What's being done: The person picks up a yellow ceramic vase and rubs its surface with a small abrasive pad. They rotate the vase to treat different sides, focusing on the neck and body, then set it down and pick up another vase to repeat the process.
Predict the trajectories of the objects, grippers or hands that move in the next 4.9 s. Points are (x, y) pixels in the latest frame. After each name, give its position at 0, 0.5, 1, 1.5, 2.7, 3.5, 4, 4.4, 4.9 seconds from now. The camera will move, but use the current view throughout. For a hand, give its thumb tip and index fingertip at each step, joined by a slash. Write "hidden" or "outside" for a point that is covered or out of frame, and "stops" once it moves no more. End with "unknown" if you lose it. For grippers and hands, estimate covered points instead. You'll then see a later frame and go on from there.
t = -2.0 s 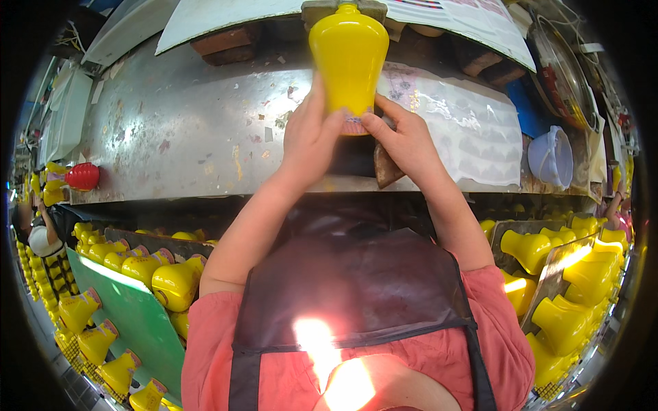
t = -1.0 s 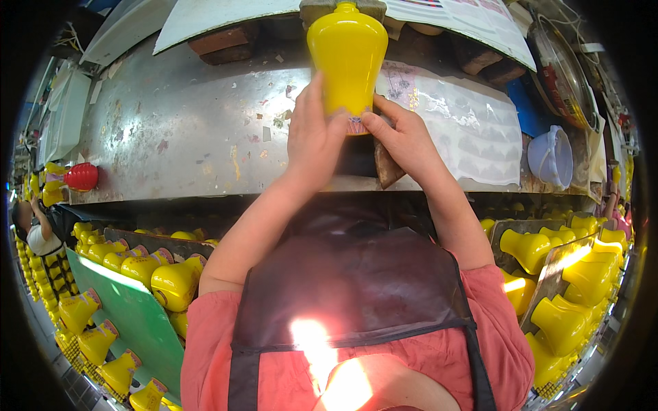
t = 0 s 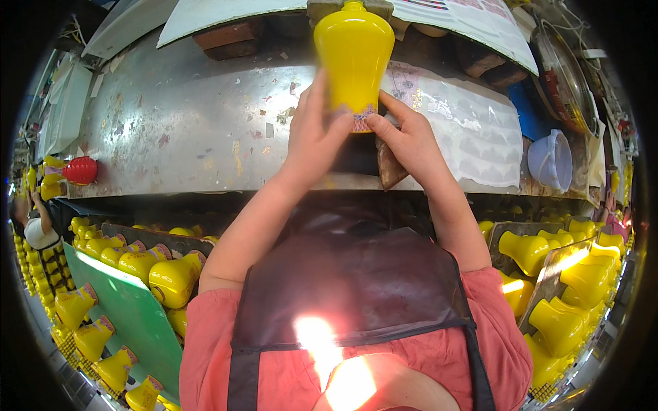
flat brown scraper pad: (390, 167) (392, 165) (369, 101) (367, 103) (392, 125) (385, 128) (397, 162) (383, 166) (388, 163)
left hand: (348, 117)/(322, 71) (361, 126)/(325, 70) (360, 128)/(322, 72) (361, 133)/(329, 78) (358, 129)/(334, 64) (353, 124)/(323, 66) (355, 131)/(328, 69) (349, 113)/(322, 68) (345, 110)/(322, 69)
right hand: (370, 116)/(372, 88) (370, 113)/(373, 88) (383, 107)/(378, 83) (380, 109)/(369, 89) (386, 120)/(393, 98) (388, 122)/(387, 94) (379, 116)/(371, 103) (360, 115)/(370, 84) (366, 111)/(368, 81)

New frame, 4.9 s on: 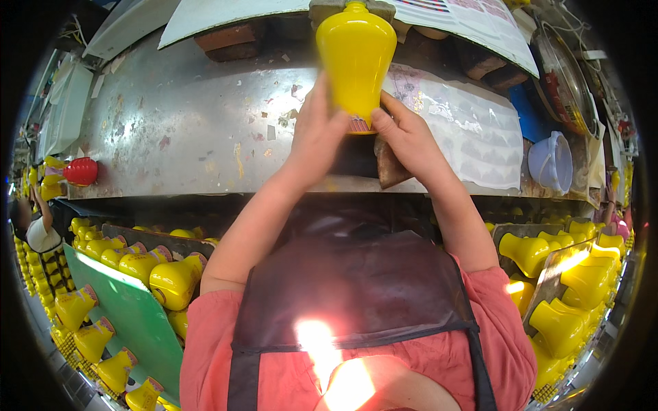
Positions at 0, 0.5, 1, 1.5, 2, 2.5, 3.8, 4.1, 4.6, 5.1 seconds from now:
flat brown scraper pad: (390, 165) (405, 125) (359, 99) (386, 133) (376, 121) (370, 98) (378, 143) (393, 142) (377, 145) (369, 146)
left hand: (346, 112)/(323, 71) (356, 126)/(326, 71) (369, 140)/(338, 78) (362, 132)/(349, 75) (361, 129)/(337, 67) (360, 124)/(338, 62) (352, 117)/(358, 68) (354, 127)/(337, 66) (345, 117)/(345, 69) (343, 122)/(337, 62)
right hand: (368, 114)/(369, 84) (404, 91)/(394, 88) (369, 112)/(359, 88) (384, 127)/(392, 110) (391, 121)/(387, 102) (379, 106)/(375, 91) (386, 125)/(394, 113) (396, 121)/(402, 113) (386, 128)/(391, 119) (382, 131)/(384, 124)

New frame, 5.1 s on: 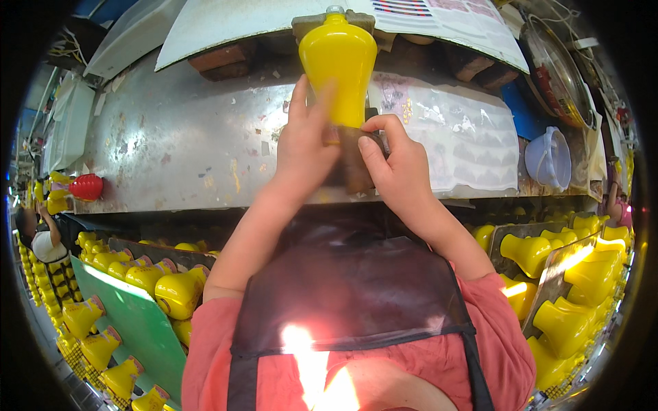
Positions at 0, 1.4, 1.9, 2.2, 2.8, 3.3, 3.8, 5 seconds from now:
yellow ceramic vase: (338, 72) (325, 70) (328, 69) (328, 68) (320, 64) (329, 71) (340, 73) (344, 76)
flat brown scraper pad: (358, 157) (341, 74) (329, 92) (336, 92) (343, 94) (374, 76) (350, 153) (359, 138)
left hand: (333, 135)/(322, 77) (333, 126)/(316, 76) (341, 133)/(308, 77) (335, 130)/(313, 78) (292, 115)/(308, 79) (333, 128)/(316, 83) (344, 142)/(317, 89) (352, 150)/(316, 88)
right hand: (369, 141)/(372, 134) (347, 70)/(348, 56) (340, 83)/(333, 70) (341, 81)/(337, 67) (346, 89)/(352, 58) (373, 78)/(385, 52) (362, 160)/(360, 156) (369, 139)/(363, 124)

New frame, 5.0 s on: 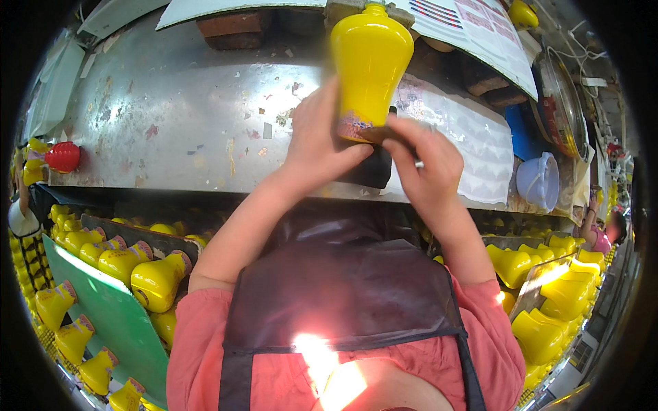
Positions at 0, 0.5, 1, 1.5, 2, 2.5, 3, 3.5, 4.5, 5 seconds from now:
yellow ceramic vase: (369, 68) (370, 68) (372, 67) (371, 66) (372, 64) (367, 64) (366, 69) (365, 68) (362, 74) (357, 77)
flat brown scraper pad: (380, 136) (393, 108) (406, 112) (381, 87) (354, 103) (405, 100) (375, 126) (372, 143) (407, 79) (466, 61)
left hand: (362, 145)/(336, 75) (367, 134)/(334, 76) (362, 135)/(348, 75) (370, 137)/(341, 74) (373, 142)/(345, 78) (358, 132)/(338, 68) (362, 131)/(340, 71) (365, 136)/(347, 74) (367, 92)/(317, 32) (358, 89)/(315, 36)
right hand: (389, 138)/(389, 123) (393, 112)/(405, 95) (405, 114)/(415, 97) (389, 97)/(386, 74) (364, 117)/(364, 96) (405, 103)/(422, 89) (381, 125)/(387, 106) (379, 153)/(384, 140) (415, 85)/(425, 67) (471, 29)/(467, 25)

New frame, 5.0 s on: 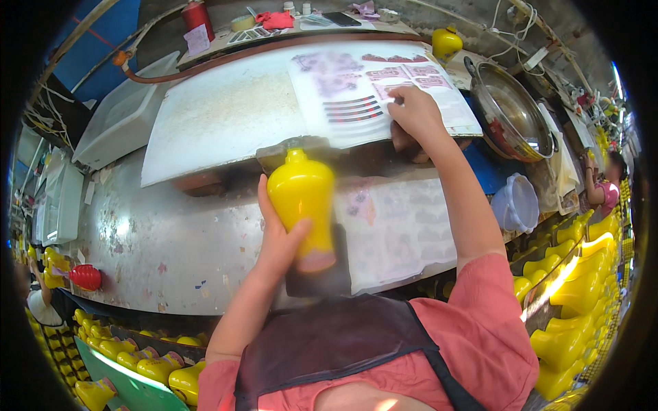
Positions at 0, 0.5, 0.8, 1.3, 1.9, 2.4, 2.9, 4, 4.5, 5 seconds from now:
flat brown scraper pad: (402, 137) (433, 169) (425, 165) (426, 173) (387, 204) (345, 235) (355, 252) (344, 241) (358, 256) (350, 261)
pink decal with lettering: (396, 90) (413, 105) (414, 107) (393, 147) (304, 191) (306, 200) (309, 199) stops
left hand: (305, 219)/(263, 178) (307, 222)/(273, 178) (291, 209)/(261, 174) (306, 215)/(273, 173) (306, 184)/(281, 150) (317, 220)/(266, 180) (295, 222)/(264, 186) (313, 213)/(292, 167) (296, 219)/(267, 179) (305, 220)/(266, 180)
right hand: (396, 103)/(393, 97) (417, 136)/(418, 121) (415, 137)/(412, 116) (395, 131)/(392, 134) (332, 241)/(308, 222) (315, 196)/(297, 166) (325, 216)/(334, 159) (320, 202)/(304, 168) (329, 221)/(342, 168) (323, 224)/(341, 170)

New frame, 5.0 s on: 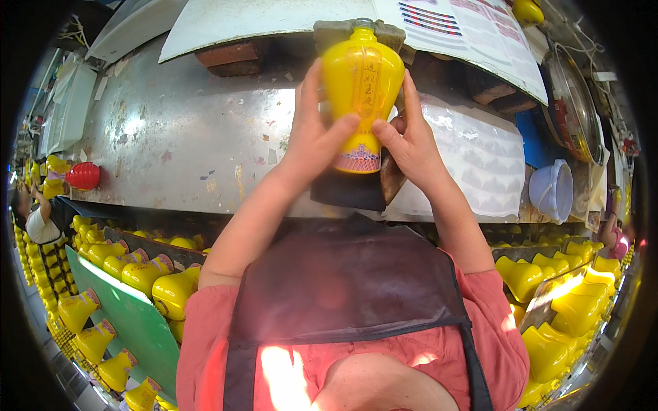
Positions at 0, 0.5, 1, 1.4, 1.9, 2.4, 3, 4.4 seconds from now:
flat brown scraper pad: (392, 177) (392, 175) (391, 177) (395, 173) (402, 144) (374, 109) (404, 150) (396, 165)
left hand: (352, 116)/(316, 61) (352, 120)/(316, 63) (357, 118)/(316, 60) (367, 126)/(317, 64) (368, 124)/(316, 62) (372, 127)/(317, 64) (336, 114)/(313, 72) (332, 113)/(317, 73)
right hand: (373, 124)/(404, 74) (376, 121)/(404, 73) (374, 121)/(403, 73) (376, 115)/(402, 70) (376, 90)/(398, 62) (380, 111)/(373, 92) (403, 127)/(395, 111) (386, 117)/(386, 91)

